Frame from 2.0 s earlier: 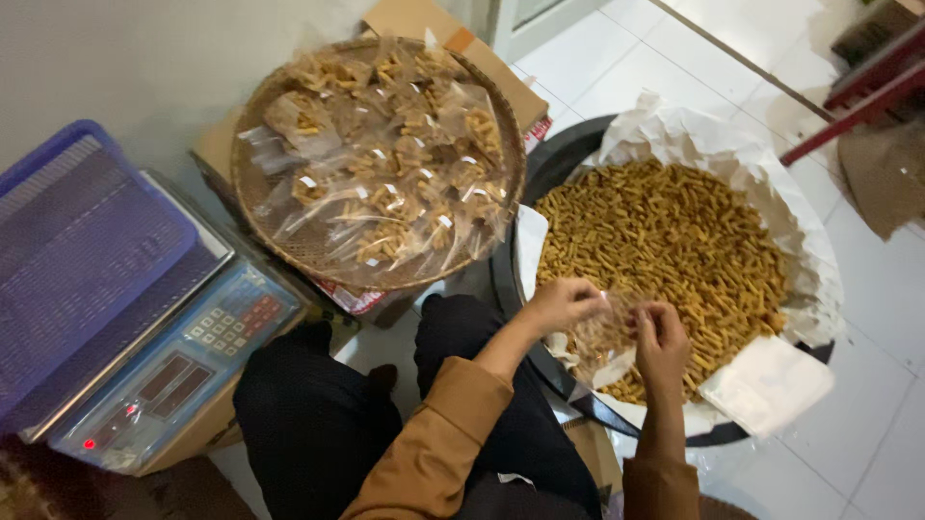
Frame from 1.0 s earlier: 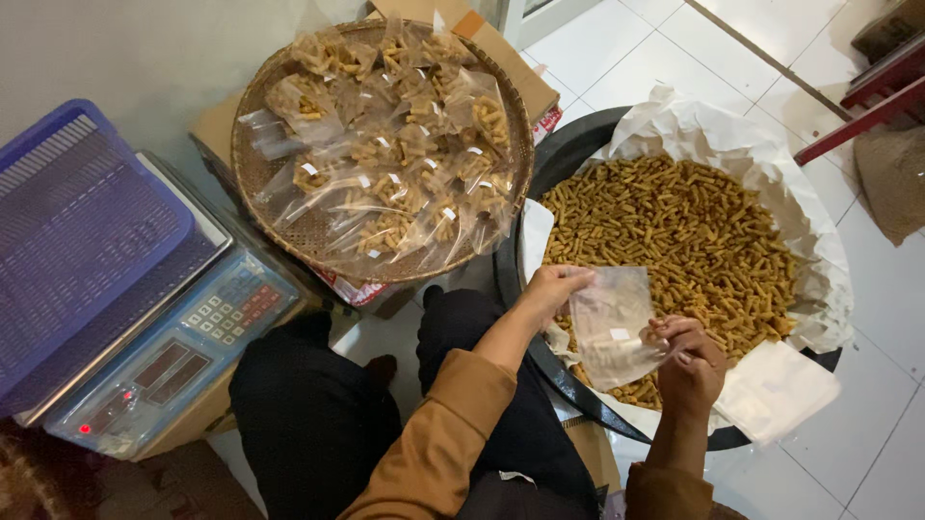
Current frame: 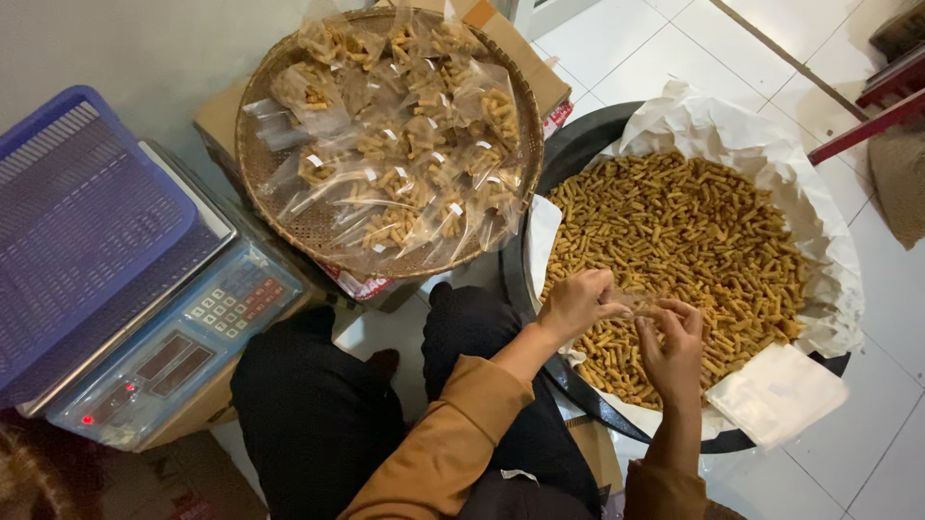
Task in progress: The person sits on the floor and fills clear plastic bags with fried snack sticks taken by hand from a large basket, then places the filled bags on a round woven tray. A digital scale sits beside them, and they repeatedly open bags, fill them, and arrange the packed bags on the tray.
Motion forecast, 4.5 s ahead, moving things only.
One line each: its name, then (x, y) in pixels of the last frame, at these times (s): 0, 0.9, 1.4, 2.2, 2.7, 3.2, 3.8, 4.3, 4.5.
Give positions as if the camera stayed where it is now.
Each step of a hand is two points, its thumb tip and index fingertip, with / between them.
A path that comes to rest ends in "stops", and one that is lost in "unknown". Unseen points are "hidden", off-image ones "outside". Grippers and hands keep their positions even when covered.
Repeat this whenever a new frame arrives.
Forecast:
clear plastic bag: (633, 308) (614, 318) (603, 241) (599, 218) (606, 242) (620, 255) (623, 261) (576, 214) (571, 218)
handful of snack sticks: hidden hidden hidden hidden (602, 307) (666, 260) hidden hidden hidden
left hand: (631, 312)/(603, 297) (595, 309)/(593, 306) (589, 252)/(593, 236) (584, 234)/(592, 206) (595, 249)/(602, 227) (615, 261)/(619, 253) (604, 260)/(604, 241) (558, 225)/(561, 197) (548, 226)/(551, 201)
right hand: (638, 321)/(642, 310) (594, 352)/(595, 321) (677, 261)/(683, 239) (537, 253)/(555, 234) (611, 280)/(605, 279) (706, 249)/(692, 242) (721, 247)/(700, 247) (596, 233)/(624, 235) (539, 244)/(559, 235)

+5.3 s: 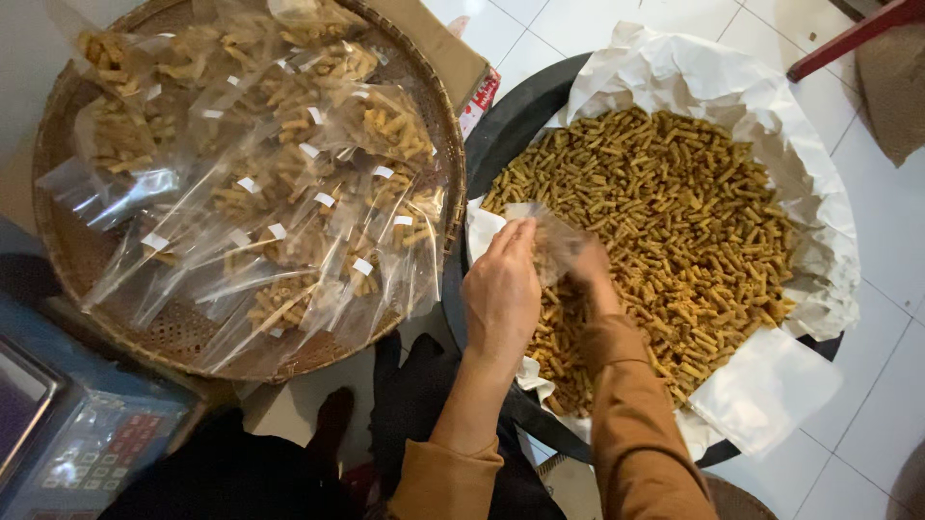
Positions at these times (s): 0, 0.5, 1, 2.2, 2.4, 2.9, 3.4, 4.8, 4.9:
clear plastic bag: (549, 243) (555, 245) (578, 248) (582, 243) (574, 233) (575, 240) (604, 258) (397, 251) (390, 255)
handful of snack sticks: hidden hidden (622, 285) (573, 245) (567, 238) (568, 243) hidden hidden hidden
left hand: (519, 255)/(524, 220) (524, 254)/(527, 220) (554, 254)/(561, 227) (557, 253)/(562, 221) (547, 243)/(549, 208) (550, 237)/(551, 204) (569, 260)/(580, 228) (359, 275)/(334, 222) (287, 270)/(257, 220)
right hand: (547, 240)/(568, 221) (531, 305)/(532, 281) (642, 260)/(634, 259) (638, 216)/(646, 211) (525, 269)/(542, 251) (571, 287)/(572, 281) (639, 260)/(643, 242) (422, 279)/(434, 278) (419, 269)/(437, 269)

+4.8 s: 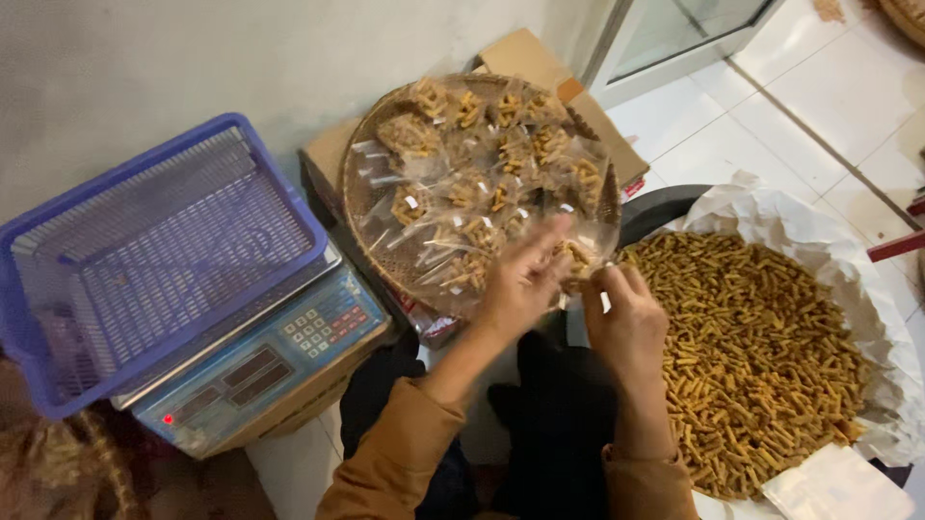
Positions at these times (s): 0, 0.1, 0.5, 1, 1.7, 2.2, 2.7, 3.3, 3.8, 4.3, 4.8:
clear plastic bag: (578, 256) (561, 252) (543, 220) (552, 187) (403, 93) (394, 135) (363, 105) (369, 177) (375, 194) (383, 171) (378, 195)
filled snack bag: (409, 207) (409, 207) (409, 207) (403, 195) (385, 182) (394, 190) (393, 180) (392, 162) stops
filled snack bag: (481, 234) (481, 234) (481, 234) (481, 234) (481, 234) (481, 234) (481, 234) (481, 234) (481, 234) (462, 237) (445, 240)
left hand: (565, 255)/(562, 216) (511, 240)/(503, 204) (410, 247)/(395, 222) (375, 214)/(374, 184) (359, 194)/(354, 181) (337, 176)/(363, 189) (332, 173)/(360, 187) (358, 175)/(342, 173) (339, 185)/(329, 187) (363, 187)/(350, 179) (414, 239)/(394, 230)
right hand: (590, 280)/(599, 282) (591, 272)/(604, 276) (577, 216)/(590, 217) (561, 225)/(570, 229) (447, 208)/(451, 209) (463, 215)/(468, 215) (404, 225)/(405, 216) (377, 243)/(372, 218) (389, 272)/(390, 252) (429, 242)/(430, 222) (461, 265)/(442, 219)

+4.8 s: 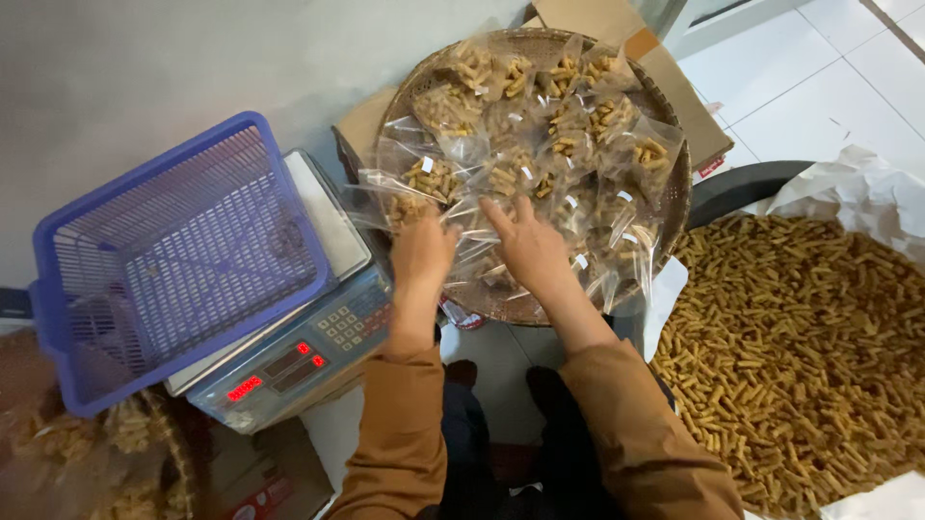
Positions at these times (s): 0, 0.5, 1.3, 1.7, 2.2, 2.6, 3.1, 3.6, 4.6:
filled snack bag: (503, 277) (503, 277) (503, 277) (515, 254) (474, 233) (465, 246) (448, 236) stops
filled snack bag: (485, 224) (471, 223) (481, 208) (475, 194) stops
filled snack bag: (582, 266) (582, 266) (582, 266) (582, 266) (582, 266) (582, 266) (582, 266) (562, 255) (501, 225)
filled snack bag: (634, 243) (634, 243) (634, 243) (634, 243) (634, 243) (634, 243) (634, 243) (625, 243) (549, 216)
left hand: (452, 221)/(432, 210) (451, 201)/(459, 188) (469, 198)/(441, 146) (445, 176)/(439, 165) (440, 157)/(424, 142) (453, 215)/(447, 221) (541, 302)/(530, 230) (524, 246)/(531, 232) (576, 258)/(552, 248)
right hand: (501, 249)/(483, 200) (483, 202)/(480, 198) (495, 188)/(479, 158) (486, 289)/(473, 266) (442, 224)/(445, 215) (456, 216)/(443, 187) (649, 285)/(660, 222) (631, 281)/(637, 219) (556, 244)/(562, 196)

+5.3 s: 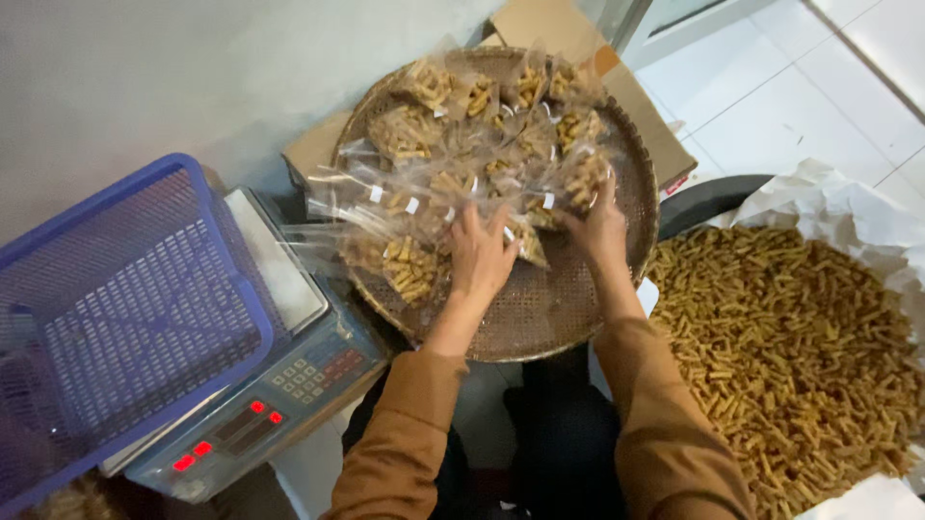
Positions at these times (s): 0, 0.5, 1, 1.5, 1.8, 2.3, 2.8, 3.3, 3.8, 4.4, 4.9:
clear plastic bag: hidden hidden hidden hidden hidden (861, 515) (783, 422) (692, 409) (701, 424) (695, 417) (708, 424)
left hand: (519, 244)/(502, 204) (510, 257)/(496, 229) (505, 259)/(483, 245) (571, 308)/(556, 299) (693, 404)/(672, 385) (683, 425)/(677, 412) (723, 387)/(700, 361) (676, 369)/(682, 360) (695, 414)/(679, 406) (702, 404)/(676, 390) (709, 420)/(683, 400)
right hand: (558, 214)/(599, 183) (565, 223)/(600, 193) (619, 262)/(656, 242) (834, 503)/outside (824, 509)/outside outside (809, 468)/(806, 466) (732, 438)/(726, 436) (727, 433)/(721, 434) (731, 428)/(734, 420) (728, 420)/(737, 411)

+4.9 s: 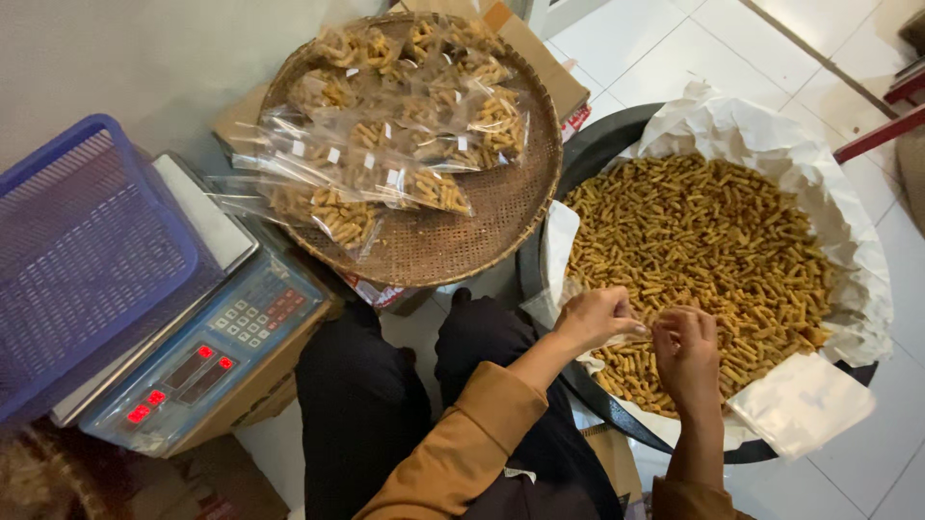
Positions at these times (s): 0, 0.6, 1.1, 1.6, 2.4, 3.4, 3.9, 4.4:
clear plastic bag: (642, 332) (619, 304) (607, 299) (599, 240) (605, 196) (626, 208) (619, 246) (606, 258)
handful of snack sticks: hidden hidden hidden hidden hidden hidden (627, 308) (671, 257)
left hand: (643, 329)/(621, 317) (612, 315)/(617, 304) (636, 319)/(635, 312) (583, 235)/(594, 220) (576, 202)/(587, 181) (603, 209)/(614, 190) (608, 240)/(611, 223) (622, 259)/(627, 245)
right hand: (656, 323)/(663, 313) (639, 326)/(642, 320) (600, 378)/(613, 337) (687, 258)/(687, 237) (604, 229)/(646, 225) (552, 301)/(562, 278) (648, 282)/(636, 284) (718, 243)/(710, 238)

